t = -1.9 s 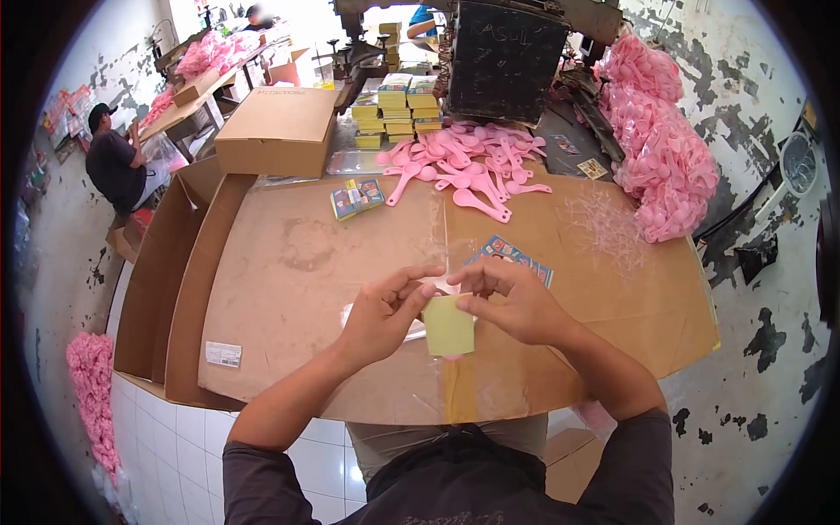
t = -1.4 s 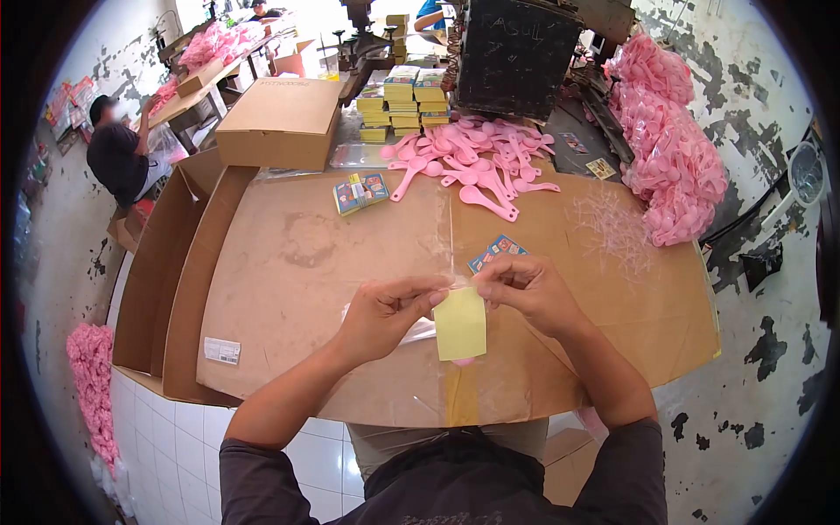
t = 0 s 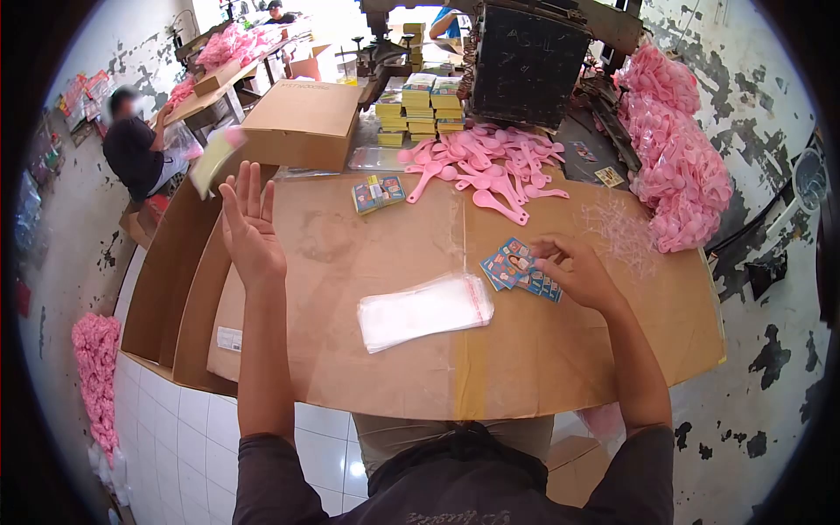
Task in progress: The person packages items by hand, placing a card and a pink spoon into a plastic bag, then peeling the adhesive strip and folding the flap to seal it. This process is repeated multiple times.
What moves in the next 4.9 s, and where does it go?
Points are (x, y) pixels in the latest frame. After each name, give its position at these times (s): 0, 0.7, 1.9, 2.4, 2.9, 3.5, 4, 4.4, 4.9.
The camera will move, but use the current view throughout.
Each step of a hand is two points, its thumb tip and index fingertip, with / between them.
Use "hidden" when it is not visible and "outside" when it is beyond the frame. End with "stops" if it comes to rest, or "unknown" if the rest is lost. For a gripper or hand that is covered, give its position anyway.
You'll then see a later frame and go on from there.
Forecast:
blue printed card with yellow back: (512, 264) (522, 263) (484, 280) (445, 306) (440, 303) (439, 310) stops
left hand: (228, 186)/(241, 168) (437, 288)/(433, 279) (454, 293)/(456, 262) (455, 298)/(458, 263) (453, 297)/(456, 268) (453, 305)/(458, 278) (454, 302)/(460, 275) (455, 305)/(461, 278) (456, 301)/(462, 284)
right hand: (540, 265)/(534, 243) (528, 264)/(537, 246) (510, 285)/(513, 271) (482, 290)/(477, 274) (446, 155)/(462, 127) (472, 206)/(478, 181) (541, 192)/(536, 182) (543, 198)/(544, 194) (644, 209)/(641, 195)

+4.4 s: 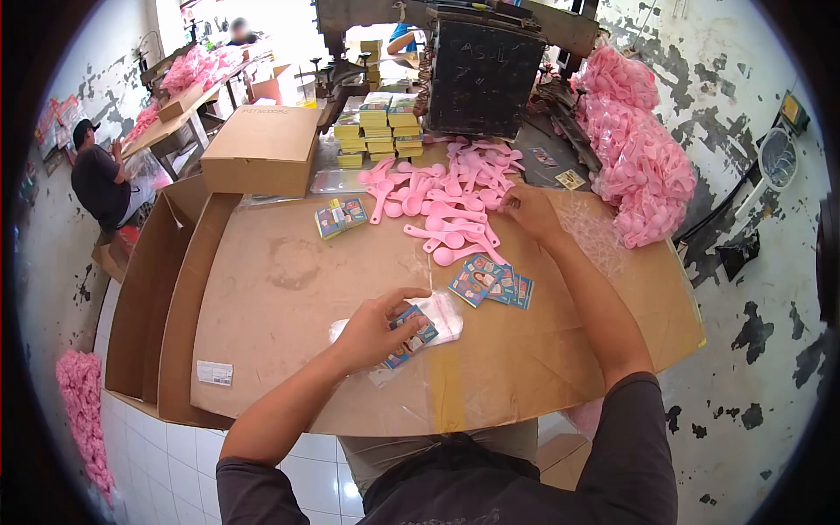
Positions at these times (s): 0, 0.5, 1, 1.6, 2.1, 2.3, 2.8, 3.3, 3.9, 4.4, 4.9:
blue printed card with yellow back: (409, 336) (411, 333) (407, 338) (412, 334) (413, 359) (424, 355) (422, 318) (416, 359) (414, 360) (411, 355) (419, 343)
clear self-seal plastic bag: (403, 344) (405, 342) (401, 346) (405, 343) (412, 353) (420, 351) (422, 318) (415, 354) (414, 356) (411, 351) (419, 341)
pink plastic spoon: hidden (508, 214) (503, 216) (457, 300) (406, 347) (400, 351) (396, 318) hidden hidden hidden hidden
left hand: (424, 322)/(427, 296) (424, 319)/(429, 302) (415, 307)/(420, 306) (420, 306)/(427, 302) (419, 320)/(436, 313) (416, 320)/(436, 299) (429, 326)/(434, 299) (421, 311)/(432, 297) (421, 323)/(419, 297) (418, 313)/(419, 282) (416, 303)/(424, 292)
right hand: (504, 209)/(505, 204) (606, 209)/(603, 196) (517, 222)/(516, 209) (487, 289)/(473, 283) (448, 295)/(422, 280) (443, 319)/(440, 312) (437, 303)/(434, 292) (430, 289)/(423, 276) (424, 282)/(421, 273) (612, 234)/(604, 212) (435, 322)/(427, 302)

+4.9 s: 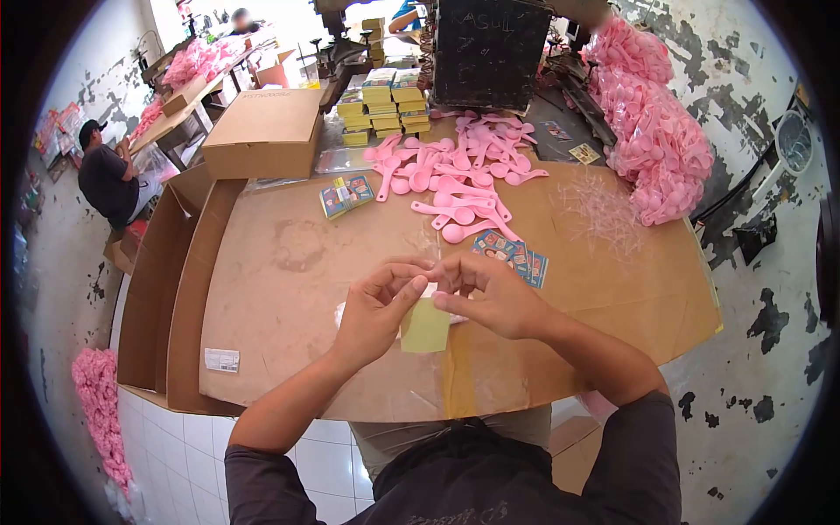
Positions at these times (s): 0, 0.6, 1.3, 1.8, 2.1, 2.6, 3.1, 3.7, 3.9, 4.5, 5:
blue printed card with yellow back: (425, 325) (454, 326) (445, 316) (452, 320) (452, 325) (449, 325) (443, 314) (162, 192) (150, 254) hidden hidden
clear self-seal plastic bag: (425, 323) (454, 322) (445, 314) (452, 320) (452, 325) (449, 328) (443, 317) (164, 188) (150, 251) hidden hidden
pink plastic spoon: hidden hidden hidden (453, 329) (453, 332) (450, 335) (444, 324) (171, 177) (145, 242) hidden hidden
blue printed card with yellow back: (496, 248) (496, 248) (496, 248) (496, 248) (496, 248) (496, 248) (496, 248) (496, 248) (489, 256) (510, 246) (475, 259)
left hand: (421, 282)/(430, 271) (438, 301)/(443, 288) (425, 285)/(428, 274) (422, 296)/(431, 284) (426, 302)/(434, 289) (430, 298)/(431, 284) (421, 287)/(425, 267) (175, 212)/(184, 194) (290, 211)/(293, 193) (407, 289)/(404, 282) (405, 273)/(400, 253)
right hand: (442, 303)/(433, 281) (458, 262)/(463, 247) (462, 285)/(455, 276) (471, 288)/(462, 282) (475, 291)/(465, 288) (471, 291)/(466, 288) (463, 307)/(454, 295) (507, 247)/(508, 229) (504, 252)/(513, 228) (514, 251)/(514, 234) (487, 264)/(482, 256)

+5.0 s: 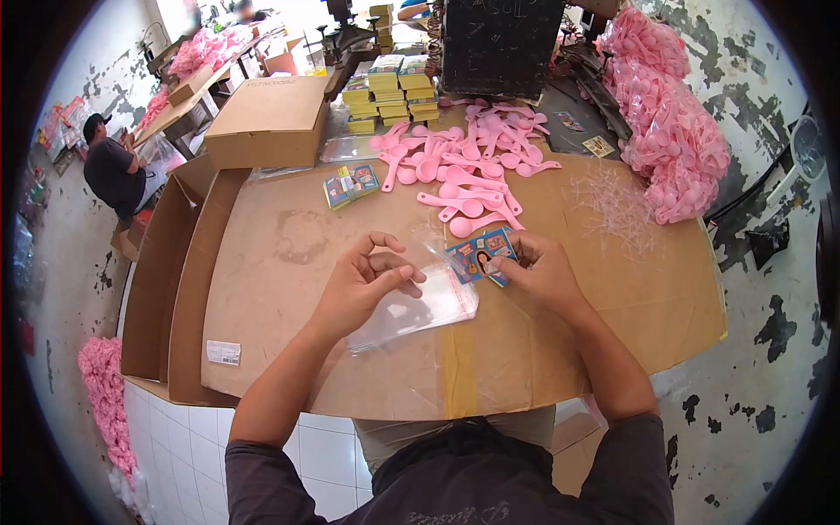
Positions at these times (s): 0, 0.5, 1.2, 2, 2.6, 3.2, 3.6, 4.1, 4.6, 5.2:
blue printed card with yellow back: (482, 256) (467, 275) (439, 291) (407, 306) (408, 299) (417, 311) (415, 316) (405, 350) (409, 345) (398, 373)
clear self-seal plastic bag: (406, 295) (408, 307) (418, 313) (408, 314) (408, 312) (412, 321) (411, 324) (416, 340) (420, 335) (412, 354)
pink plastic spoon: hidden hidden (470, 196) (466, 192) (467, 221) (474, 263) (478, 264) (447, 296) (454, 281) (408, 354)
left hand: (407, 269)/(403, 248) (429, 289)/(423, 254) (437, 303)/(436, 262) (424, 285)/(428, 263) (421, 281)/(424, 257) (435, 292)/(440, 270) (435, 295)/(441, 273) (441, 303)/(452, 287) (436, 301)/(441, 280) (433, 312)/(449, 270)
right hand: (494, 261)/(490, 252) (484, 280)/(484, 265) (469, 284)/(464, 265) (494, 199)/(486, 184) (505, 203)/(491, 195) (513, 236)/(493, 227) (520, 238)/(499, 232) (475, 282)/(439, 239) (482, 250)/(469, 240) (458, 308)/(449, 301)

